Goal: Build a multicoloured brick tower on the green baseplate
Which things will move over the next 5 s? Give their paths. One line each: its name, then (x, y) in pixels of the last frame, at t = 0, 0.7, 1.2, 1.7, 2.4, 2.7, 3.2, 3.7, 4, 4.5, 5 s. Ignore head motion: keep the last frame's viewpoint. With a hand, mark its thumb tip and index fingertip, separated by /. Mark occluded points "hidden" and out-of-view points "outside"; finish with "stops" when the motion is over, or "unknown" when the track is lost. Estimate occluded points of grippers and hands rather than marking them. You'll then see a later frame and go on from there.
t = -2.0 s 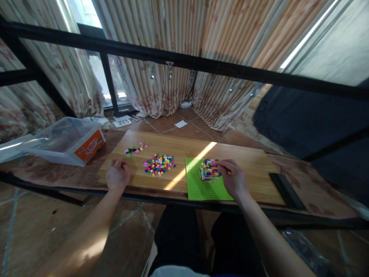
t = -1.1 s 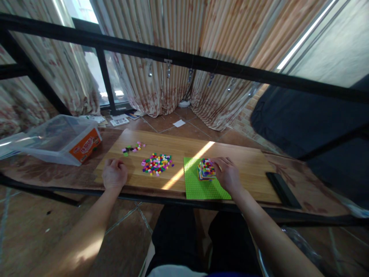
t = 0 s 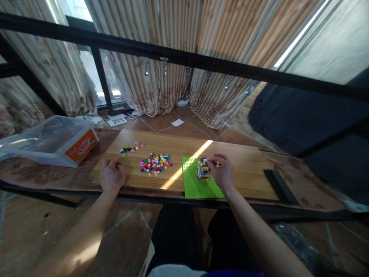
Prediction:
small toy brick: hidden hidden hidden hidden (156, 175) (159, 173) (201, 167) (208, 160) (207, 161) stops
right hand: (210, 160)/(208, 160) (207, 162)/(211, 157) (210, 161)/(214, 157) (198, 174)/(197, 171) (157, 175)/(156, 177) (160, 175)/(158, 178) (202, 168)/(199, 167) (207, 162)/(202, 161) (207, 163)/(202, 162) (207, 161)/(206, 160) (207, 162)/(207, 157)

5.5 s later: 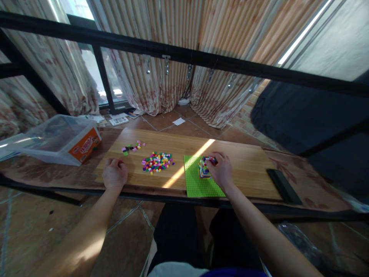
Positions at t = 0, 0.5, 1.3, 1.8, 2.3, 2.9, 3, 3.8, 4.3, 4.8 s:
small toy brick: hidden hidden hidden hidden hidden hidden (168, 164) (205, 164) (206, 160) (207, 160)
right hand: (209, 160)/(207, 158) (208, 159)/(206, 163) (208, 161)/(206, 164) (208, 159)/(210, 158) (208, 159)/(210, 157) (172, 168)/(169, 167) (169, 167)/(167, 167) (206, 164)/(203, 165) (207, 160)/(204, 162) (209, 160)/(207, 161)

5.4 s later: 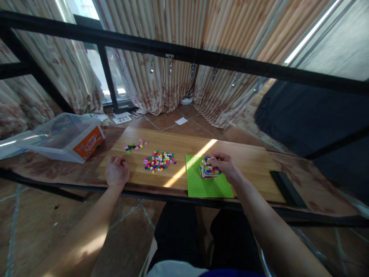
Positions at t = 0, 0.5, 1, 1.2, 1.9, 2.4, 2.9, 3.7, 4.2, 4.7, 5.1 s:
small dark blue brick: (175, 162) (175, 162) (175, 162) (175, 162) (173, 163) (191, 169) (213, 159) (206, 160) stops
right hand: (208, 160)/(210, 155) (209, 161)/(207, 157) (210, 160)/(208, 156) (217, 152)/(216, 150) (175, 164)/(173, 164) (192, 171)/(188, 170) (213, 159)/(211, 161) (208, 160)/(207, 163) (205, 159)/(207, 156) stops

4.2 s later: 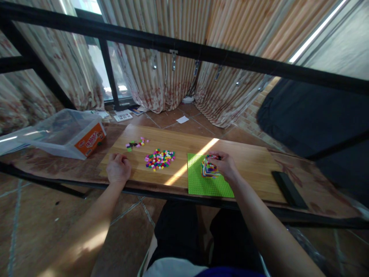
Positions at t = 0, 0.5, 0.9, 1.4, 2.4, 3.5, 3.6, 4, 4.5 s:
small dark blue brick: (207, 158) (207, 158) (208, 158) (208, 158) (197, 176) (210, 160) (212, 158) (208, 159) (208, 158)
right hand: (207, 158)/(208, 155) (206, 159)/(206, 156) (208, 159)/(207, 156) (207, 157)/(207, 156) (210, 155)/(208, 154) (212, 163)/(207, 164) (214, 159)/(209, 160) (210, 161)/(205, 159) (211, 161)/(207, 162)

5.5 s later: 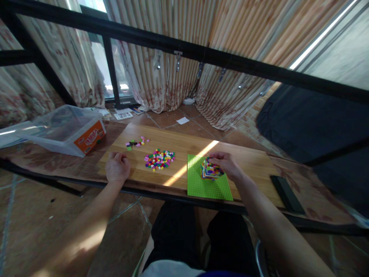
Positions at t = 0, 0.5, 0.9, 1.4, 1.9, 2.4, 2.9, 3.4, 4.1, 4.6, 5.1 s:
small toy brick: hidden hidden hidden hidden hidden hidden (151, 160) (151, 161) (217, 158) (220, 159) (219, 161)
left hand: (124, 159)/(127, 158) (124, 159)/(127, 158) (124, 158)/(127, 158) (124, 158)/(126, 158) (128, 162)/(132, 163) (157, 172)/(159, 170) (156, 169)/(157, 164) (157, 167)/(158, 166) (219, 165)/(220, 165) (221, 164)/(221, 162) (219, 170)/(221, 164)
right hand: (207, 160)/(208, 158) (208, 161)/(207, 159) (209, 157)/(207, 159) (207, 156)/(206, 159) (244, 176)/(239, 179) (241, 177)/(241, 174) stops

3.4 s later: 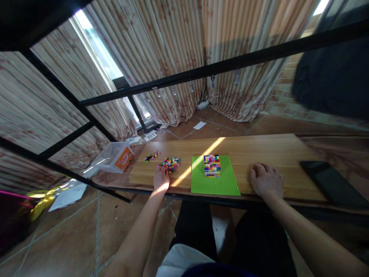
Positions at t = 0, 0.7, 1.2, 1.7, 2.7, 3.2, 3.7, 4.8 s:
small toy brick: (161, 168) (211, 155) (214, 155) (213, 157) hidden hidden hidden hidden
left hand: (166, 172)/(168, 172) (214, 161)/(216, 161) (216, 160)/(217, 158) (214, 166)/(216, 160) (215, 166)/(218, 160) (206, 166)/(208, 157) (161, 182)/(161, 179) (170, 178)/(171, 178)

